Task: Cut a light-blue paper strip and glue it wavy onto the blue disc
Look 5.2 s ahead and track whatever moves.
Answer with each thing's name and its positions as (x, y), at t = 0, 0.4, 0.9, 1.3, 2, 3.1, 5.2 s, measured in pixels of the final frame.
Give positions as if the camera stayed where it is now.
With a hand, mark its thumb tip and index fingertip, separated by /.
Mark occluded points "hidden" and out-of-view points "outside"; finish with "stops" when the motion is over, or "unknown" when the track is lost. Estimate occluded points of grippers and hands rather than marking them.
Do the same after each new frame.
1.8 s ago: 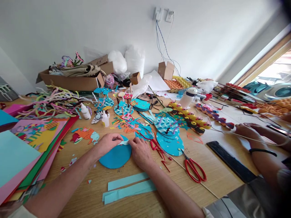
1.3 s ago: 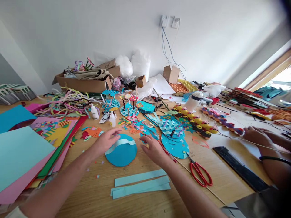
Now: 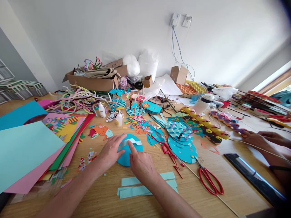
small white glue bottle with yellow label: (119, 119) (119, 119) (119, 119) (119, 119) (119, 119) (119, 119) (124, 109)
left hand: (122, 149)/(127, 136) (122, 148)/(128, 137) (121, 148)/(127, 136) (118, 165)/(131, 160) (98, 168)/(112, 162) (101, 166)/(113, 161) (109, 168)/(117, 160)
right hand: (132, 156)/(128, 141) (131, 156)/(127, 143) (153, 156)/(149, 153) (171, 160)/(165, 156) (149, 148)/(143, 144) (151, 149)/(140, 143) (121, 119)/(124, 117)

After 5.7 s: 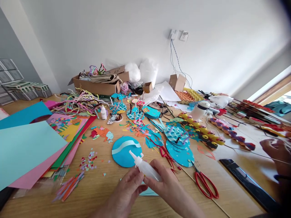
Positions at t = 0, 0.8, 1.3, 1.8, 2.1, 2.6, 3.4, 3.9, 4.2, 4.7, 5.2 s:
small white glue bottle with yellow label: (146, 168) (147, 159) (155, 131) (140, 128) (154, 142) (150, 153) (139, 154) (139, 155) (138, 156) (139, 159) (138, 159)
left hand: (142, 173)/(147, 165) (136, 184)/(142, 180) (127, 172)/(132, 165) (120, 181)/(130, 169) (120, 175)/(128, 167) (122, 175)/(130, 167) (123, 173)/(131, 166) stops
right hand: (143, 175)/(147, 174) (142, 163)/(146, 155) (154, 131)/(155, 129) (141, 127)/(142, 127) (152, 143)/(155, 137) (148, 154)/(151, 150) (134, 156)/(138, 150) (134, 158)/(138, 151) (134, 158)/(137, 153) (137, 162)/(139, 155) (136, 163)/(137, 157)

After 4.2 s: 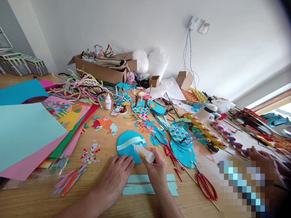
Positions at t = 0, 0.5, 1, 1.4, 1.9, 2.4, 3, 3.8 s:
right hand: (141, 156)/(144, 150) (143, 160)/(145, 152) (142, 160)/(143, 155) (142, 161)/(142, 156) (143, 158)/(147, 155) (144, 156)/(146, 154) (144, 155)/(146, 158) (144, 160)/(143, 152)

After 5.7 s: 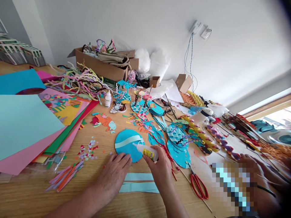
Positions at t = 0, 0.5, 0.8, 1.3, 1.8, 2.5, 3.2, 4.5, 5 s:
small white glue bottle with yellow label: (148, 152) (152, 150) (156, 152) (165, 152) (158, 156) (145, 150) (142, 149) (147, 150) (147, 149)
right hand: (145, 154)/(149, 149) (151, 152)/(154, 148) (161, 152)/(158, 151) (171, 153)/(168, 152) (154, 159)/(160, 152) (141, 153)/(145, 145) (140, 150)/(143, 145) (144, 151)/(147, 147) (142, 151)/(145, 144)

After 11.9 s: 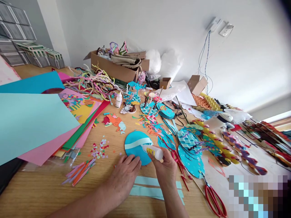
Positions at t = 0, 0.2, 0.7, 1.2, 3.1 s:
small white glue bottle with yellow label: (154, 152) (155, 152) (170, 156) (172, 159) (130, 113)
left hand: (136, 169)/(142, 163) (136, 169)/(142, 163) (135, 170)/(142, 163) (138, 182)/(147, 173) (131, 120)/(130, 115)
right hand: (149, 153)/(152, 148) (150, 154)/(154, 149) (171, 158)/(174, 153) (179, 162)/(178, 158) (199, 181)/(195, 183)

